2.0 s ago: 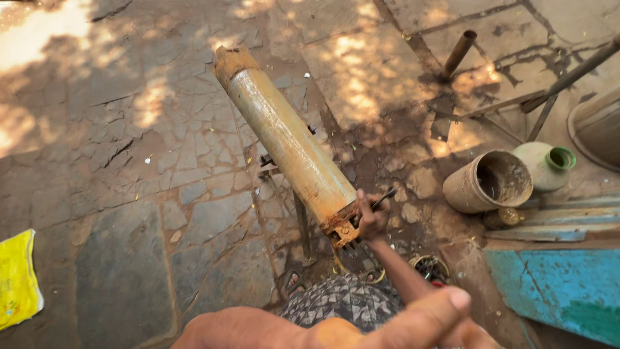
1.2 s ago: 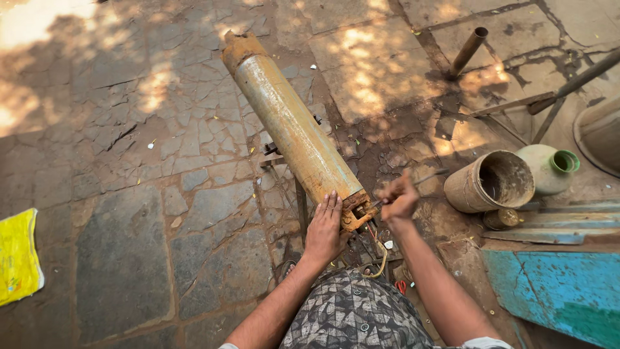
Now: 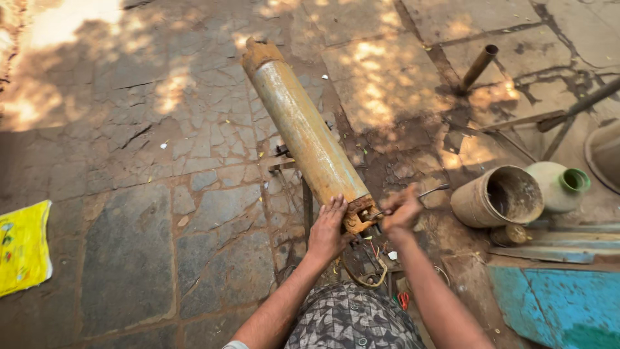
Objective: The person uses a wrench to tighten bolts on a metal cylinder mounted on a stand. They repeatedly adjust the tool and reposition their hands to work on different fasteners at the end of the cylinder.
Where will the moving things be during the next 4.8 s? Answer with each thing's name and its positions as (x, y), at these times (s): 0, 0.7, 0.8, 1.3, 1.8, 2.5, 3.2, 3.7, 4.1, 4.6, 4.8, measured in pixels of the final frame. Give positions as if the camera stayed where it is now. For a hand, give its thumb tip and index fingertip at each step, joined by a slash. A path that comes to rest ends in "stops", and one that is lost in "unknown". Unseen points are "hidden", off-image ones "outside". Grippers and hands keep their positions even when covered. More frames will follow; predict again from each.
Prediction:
steel ring wrench: (410, 200) (389, 202) (412, 192) (402, 196) (387, 208) (382, 209) (410, 184) (399, 196) (391, 201) (369, 210) (401, 192)
right hand: (405, 187)/(393, 204) (392, 191)/(382, 203) (408, 187)/(396, 199) (399, 182)/(393, 198) (388, 189)/(382, 203) (390, 192)/(381, 205) (401, 184)/(393, 202) (393, 185)/(387, 202) (390, 187)/(385, 203) (375, 191)/(370, 199) (393, 184)/(389, 199)

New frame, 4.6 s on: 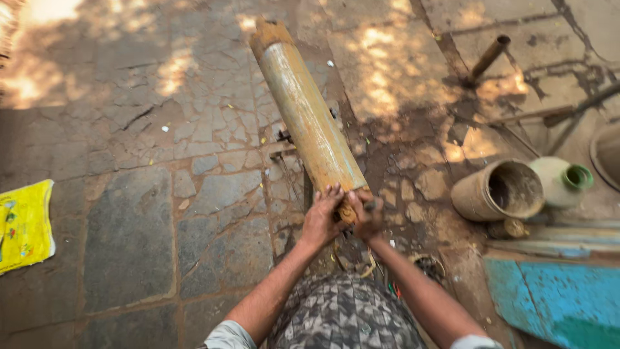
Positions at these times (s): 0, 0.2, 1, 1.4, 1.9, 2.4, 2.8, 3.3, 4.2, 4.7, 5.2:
steel ring wrench: (368, 205) (401, 188) (405, 186) (409, 189) (398, 191) (376, 208) (376, 207) (402, 184) (407, 182) (397, 193) (378, 203)
right hand: (375, 185)/(370, 194) (394, 179)/(389, 195) (404, 180)/(395, 199) (409, 181)/(398, 198) (401, 181)/(393, 197) (390, 183)/(384, 200) (390, 182)/(383, 194) (397, 181)/(390, 198) (404, 177)/(398, 191) (391, 178)/(386, 192) (384, 184)/(381, 199)

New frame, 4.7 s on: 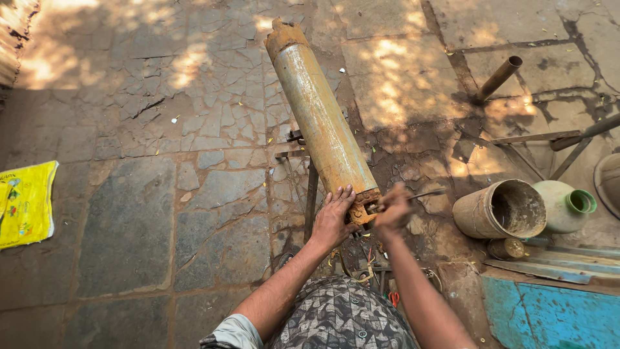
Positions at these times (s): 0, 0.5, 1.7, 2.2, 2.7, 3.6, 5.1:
steel ring wrench: (407, 199) (387, 207) (378, 217) (420, 201) (412, 192) (382, 209) (375, 197)
right hand: (402, 184)/(396, 197) (395, 188)/(390, 203) (395, 189)/(389, 206) (411, 188)/(403, 204) (411, 187)/(403, 203) (393, 186)/(389, 202) (369, 210)/(376, 210)

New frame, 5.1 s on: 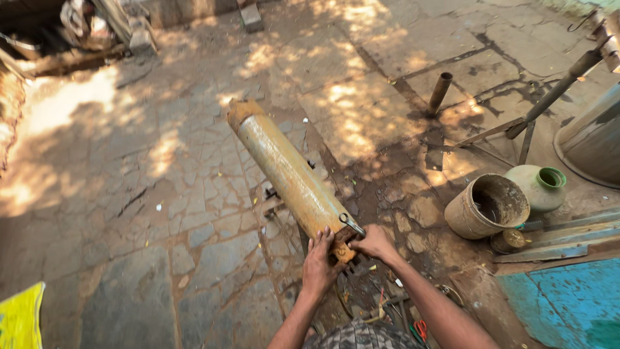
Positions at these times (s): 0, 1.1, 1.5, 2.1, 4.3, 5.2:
long rusty metal cylinder: (291, 178) (296, 182) (288, 174) (287, 175) (251, 181) (271, 159)
steel ring wrench: (355, 227) (355, 231) (355, 224) (358, 226) outside (413, 323)
right hand: (353, 240)/(359, 238) (353, 240)/(362, 237) (354, 246)/(364, 243) (352, 242)/(368, 243) (438, 343)/outside (407, 326)/(406, 336)

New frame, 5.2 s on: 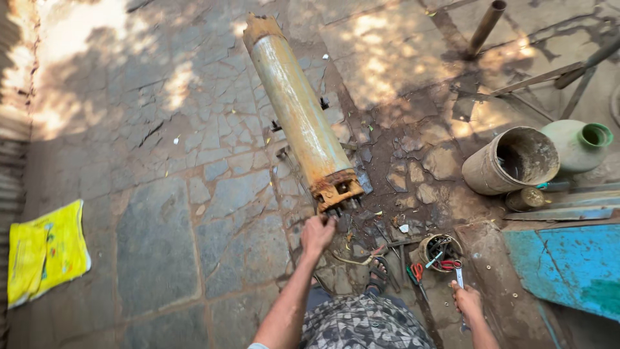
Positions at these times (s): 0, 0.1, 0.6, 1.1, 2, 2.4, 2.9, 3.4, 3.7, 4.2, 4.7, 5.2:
long rusty metal cylinder: (298, 111) (301, 120) (313, 140) (309, 148) (298, 136) (314, 128) (310, 122) (302, 147) (290, 146) (299, 129) (302, 135) (300, 134)
steel ring wrench: (459, 279) (455, 290) hidden hidden (445, 173) (427, 201) (421, 214) (426, 233) (418, 237) (430, 218) (423, 210) (429, 215)
left hand: (333, 217)/(327, 223) (332, 225)/(325, 229) (294, 235)/(295, 241) (269, 246)/(262, 238) (412, 228)/(385, 185) (382, 258)/(373, 207) (383, 268)/(374, 215) (391, 254)/(388, 228) (394, 250)/(375, 213) (375, 202)/(374, 194) (378, 206)/(376, 202) (373, 207)/(372, 205)

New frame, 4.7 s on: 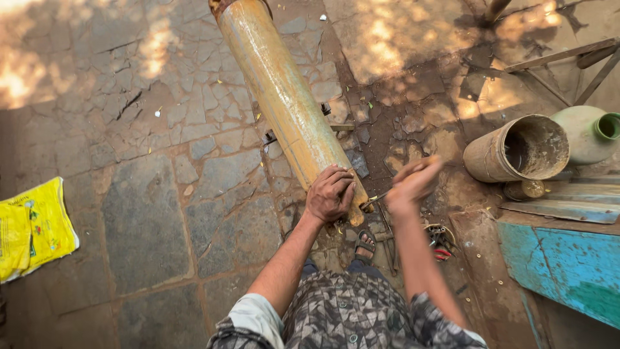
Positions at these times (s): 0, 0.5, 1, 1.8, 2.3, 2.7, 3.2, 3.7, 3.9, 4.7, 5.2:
steel ring wrench: (395, 189) (403, 190) (393, 194) (391, 200) (408, 203) (403, 198) (397, 197) (395, 206) (395, 203) (396, 203) (382, 201)
right hand: (441, 162)/(423, 172) (461, 176)/(435, 177) (445, 187)/(417, 188) (424, 183)/(411, 190) (442, 177)/(421, 194) (413, 179)/(400, 196) (416, 184)/(400, 201) (406, 185)/(390, 199) (408, 186)/(395, 206) (407, 183)/(396, 203) (400, 187)/(388, 196)

